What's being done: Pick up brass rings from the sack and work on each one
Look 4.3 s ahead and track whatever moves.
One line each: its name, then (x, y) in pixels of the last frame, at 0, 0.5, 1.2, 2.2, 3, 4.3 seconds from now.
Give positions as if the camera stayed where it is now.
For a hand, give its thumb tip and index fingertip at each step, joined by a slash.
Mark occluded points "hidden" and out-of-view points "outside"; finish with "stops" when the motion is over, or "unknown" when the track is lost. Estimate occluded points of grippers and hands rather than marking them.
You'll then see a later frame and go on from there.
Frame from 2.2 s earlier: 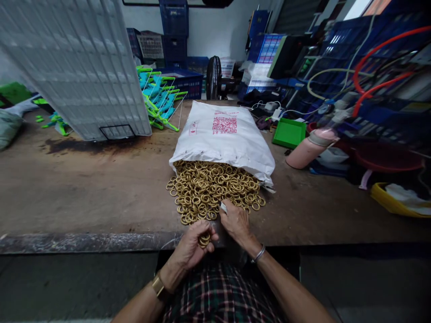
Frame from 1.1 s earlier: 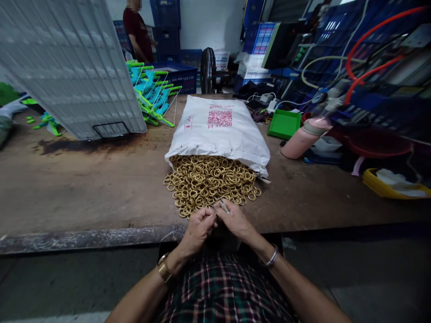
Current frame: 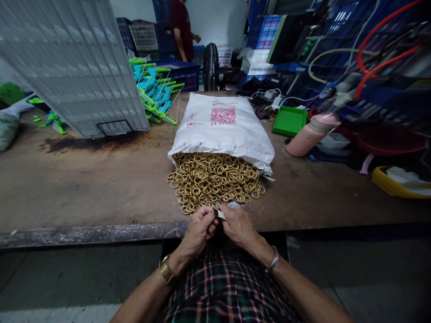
small white-handled knife: (221, 214) (230, 208) (217, 204) (224, 208) (219, 216) (225, 215)
brass ring: (215, 213) (221, 224) hidden hidden hidden hidden
left hand: (215, 210)/(214, 217) (216, 223)/(221, 236) (203, 209)/(204, 215) (214, 211)/(215, 221) (212, 214)/(212, 223) (216, 209)/(217, 215)
right hand: (226, 218)/(219, 216) (231, 211)/(226, 211) (217, 205)/(216, 203) (214, 205)/(219, 214) (220, 219)/(215, 218) (225, 214)/(220, 212)

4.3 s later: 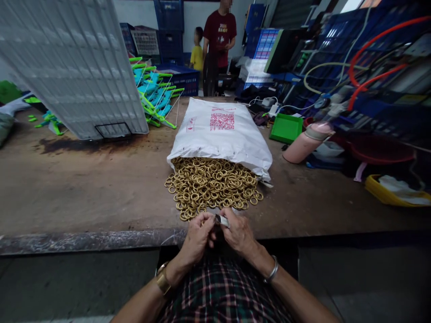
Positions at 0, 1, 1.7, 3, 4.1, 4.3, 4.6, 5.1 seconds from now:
small white-handled knife: (224, 222) (231, 216) (217, 225) (227, 208) (221, 216) (221, 219) (216, 214) (222, 210)
left hand: (215, 216)/(216, 222) (218, 219)/(217, 228) (213, 223)/(209, 233) (211, 208)/(212, 210) (217, 212)/(216, 219) (217, 214)/(215, 221) (212, 217)/(212, 226) (203, 208)/(209, 217)
right hand: (224, 220)/(219, 219) (223, 215)/(223, 222) (223, 230)/(216, 227) (218, 208)/(218, 211) (224, 221)/(217, 219) (224, 223)/(217, 220) (221, 219)/(216, 216) (210, 211)/(207, 219)

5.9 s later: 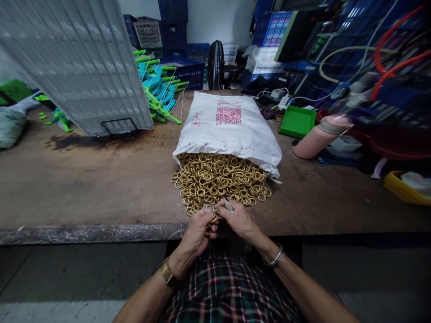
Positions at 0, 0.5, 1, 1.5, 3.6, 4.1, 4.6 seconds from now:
small white-handled knife: (228, 205) (231, 207) (231, 207) (231, 211) (211, 209) (209, 208) (231, 198)
right hand: (218, 206)/(218, 212) (219, 208)/(218, 211) (220, 207)/(221, 214) (223, 210)/(223, 217) (222, 213)/(211, 207) (219, 213)/(211, 207) (224, 197)/(221, 201)

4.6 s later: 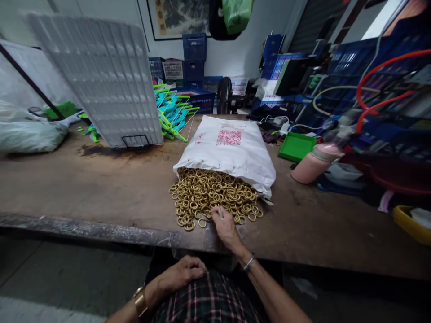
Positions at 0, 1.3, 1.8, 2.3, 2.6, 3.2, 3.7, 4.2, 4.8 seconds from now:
small white-handled knife: (220, 213) (217, 225) (212, 234) (210, 236) (210, 235) (210, 235) (203, 224) (206, 224) (214, 224)
brass ring: hidden (205, 228) (204, 227) (203, 228) (203, 228) (201, 232) (193, 235) (186, 239) hidden
brass ring: (202, 223) (202, 223) (202, 223) (202, 223) (202, 223) (202, 223) hidden hidden (203, 231)
left hand: (206, 273)/(207, 280) (204, 228)/(206, 236) (205, 228)/(205, 236) (204, 230)/(204, 237) (203, 230)/(203, 237) (202, 239)/(202, 247) (189, 231)/(192, 234) (188, 223)/(190, 233) (201, 231)/(204, 233)
right hand: (213, 210)/(211, 215) (208, 224)/(209, 233) (215, 238)/(208, 239) (214, 239)/(208, 239) (215, 239)/(208, 236) (213, 239)/(207, 239) (204, 226)/(203, 221) (208, 227)/(205, 224) (203, 226)/(205, 230)

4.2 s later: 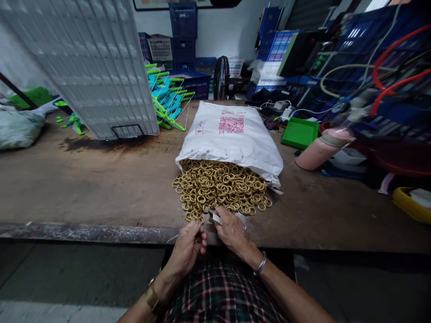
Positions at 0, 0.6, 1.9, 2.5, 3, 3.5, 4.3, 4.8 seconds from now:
small white-handled knife: (216, 218) (226, 218) (217, 228) (220, 217) (208, 212) (221, 213) (221, 222) (217, 229)
brass ring: (199, 237) hidden hidden hidden (189, 247) hidden hidden hidden
brass ring: hidden (215, 227) (211, 226) (215, 234) (193, 241) hidden hidden hidden
brass ring: hidden hidden hidden hidden hidden (208, 213) (211, 224) (211, 226)
left hand: (200, 221)/(203, 230) (215, 228)/(218, 229) (212, 225)/(210, 232) (213, 233)/(218, 244) (195, 225)/(197, 232) (201, 219)/(200, 216) (213, 225)/(212, 238) (212, 224)/(211, 231)
right hand: (219, 221)/(215, 218) (215, 221)/(217, 225) (221, 231)/(215, 232) (222, 220)/(217, 215) (211, 215)/(207, 211) (212, 212)/(213, 218) (213, 219)/(216, 228) (219, 232)/(214, 233)

